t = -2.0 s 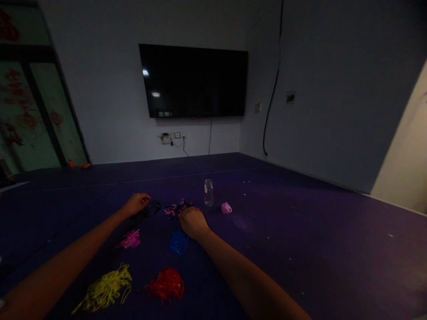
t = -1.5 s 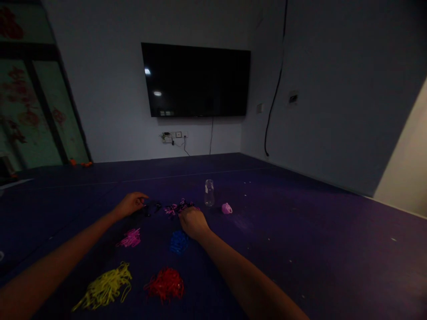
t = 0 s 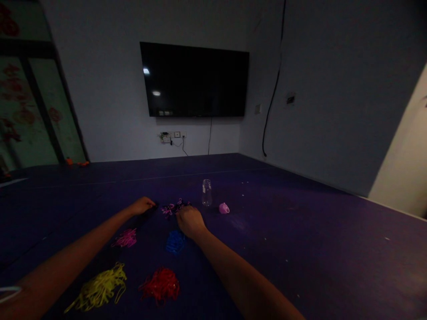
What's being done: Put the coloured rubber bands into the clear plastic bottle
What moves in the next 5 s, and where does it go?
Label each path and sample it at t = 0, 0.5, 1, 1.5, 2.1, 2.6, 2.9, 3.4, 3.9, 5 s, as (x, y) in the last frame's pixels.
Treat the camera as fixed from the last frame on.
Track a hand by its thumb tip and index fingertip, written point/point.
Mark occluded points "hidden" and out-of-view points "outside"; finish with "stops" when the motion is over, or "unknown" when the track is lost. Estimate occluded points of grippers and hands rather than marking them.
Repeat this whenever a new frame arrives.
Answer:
pink rubber band: hidden hidden hidden hidden hidden (178, 207) (171, 206) (133, 231) hidden hidden
right hand: (178, 216)/(179, 218) (178, 216)/(179, 218) (184, 209)/(183, 211) (184, 211)/(180, 210) (182, 217)/(177, 215) (182, 210)/(180, 211) (174, 208)/(172, 209) (141, 233)/(131, 233) (172, 206)/(164, 206) (168, 213)/(163, 215)

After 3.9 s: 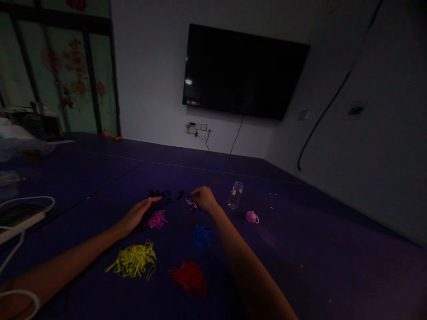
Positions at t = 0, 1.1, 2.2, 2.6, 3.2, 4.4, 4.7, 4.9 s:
pink rubber band: hidden (188, 204) (172, 206) (173, 208) (163, 210) hidden hidden hidden
right hand: (198, 200)/(189, 197) (192, 205)/(186, 205) (176, 207)/(165, 207) (176, 207)/(166, 205) (174, 210)/(161, 209) (209, 196)/(203, 195) (204, 197)/(197, 193) (199, 201)/(194, 197)

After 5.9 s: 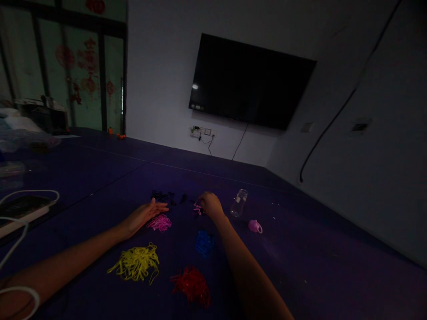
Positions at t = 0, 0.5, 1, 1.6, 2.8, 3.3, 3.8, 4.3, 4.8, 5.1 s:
pink rubber band: hidden hidden hidden hidden (195, 209) (195, 208) (166, 215) hidden hidden hidden
pink rubber band: hidden hidden hidden hidden hidden hidden hidden (190, 215) (176, 214) (175, 224)
right hand: (203, 202)/(197, 201) (196, 201)/(189, 199) (176, 207)/(169, 204) (200, 207)/(196, 206) (197, 206)/(192, 204) (198, 201)/(192, 200) (166, 214)/(164, 210) (193, 215)/(188, 210) (179, 214)/(173, 211) (193, 204)/(188, 204)

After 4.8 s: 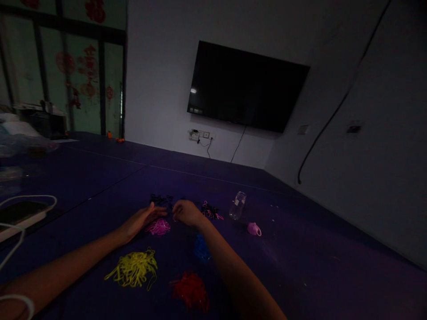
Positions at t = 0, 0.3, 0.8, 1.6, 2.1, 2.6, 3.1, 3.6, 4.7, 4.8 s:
pink rubber band: (175, 218) (174, 228) (174, 228) (174, 228) hidden hidden hidden hidden hidden hidden
right hand: (178, 217)/(172, 214) (192, 207)/(187, 207) (197, 217)/(195, 215) (178, 222)/(172, 224) (199, 209)/(194, 207) (199, 214)/(197, 211) (199, 212)/(195, 210) (199, 210)/(192, 206) (199, 212)/(191, 212) (199, 214)/(191, 212)

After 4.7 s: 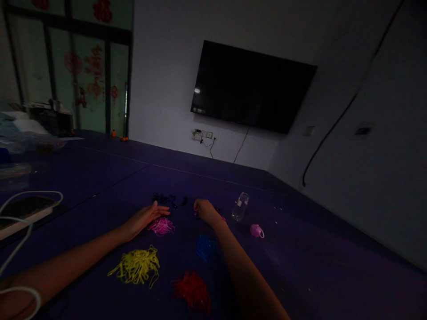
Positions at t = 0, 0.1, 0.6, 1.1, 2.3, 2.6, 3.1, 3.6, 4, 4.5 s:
pink rubber band: hidden hidden hidden hidden (185, 210) (168, 214) (163, 220) (163, 223) hidden hidden
right hand: (201, 212)/(193, 211) (201, 213)/(193, 212) (201, 208)/(192, 206) (203, 213)/(197, 215) (186, 208)/(182, 207) (170, 215)/(168, 213) (164, 224)/(163, 220) (162, 224)/(160, 225) (193, 201)/(190, 202) (215, 212)/(213, 212)

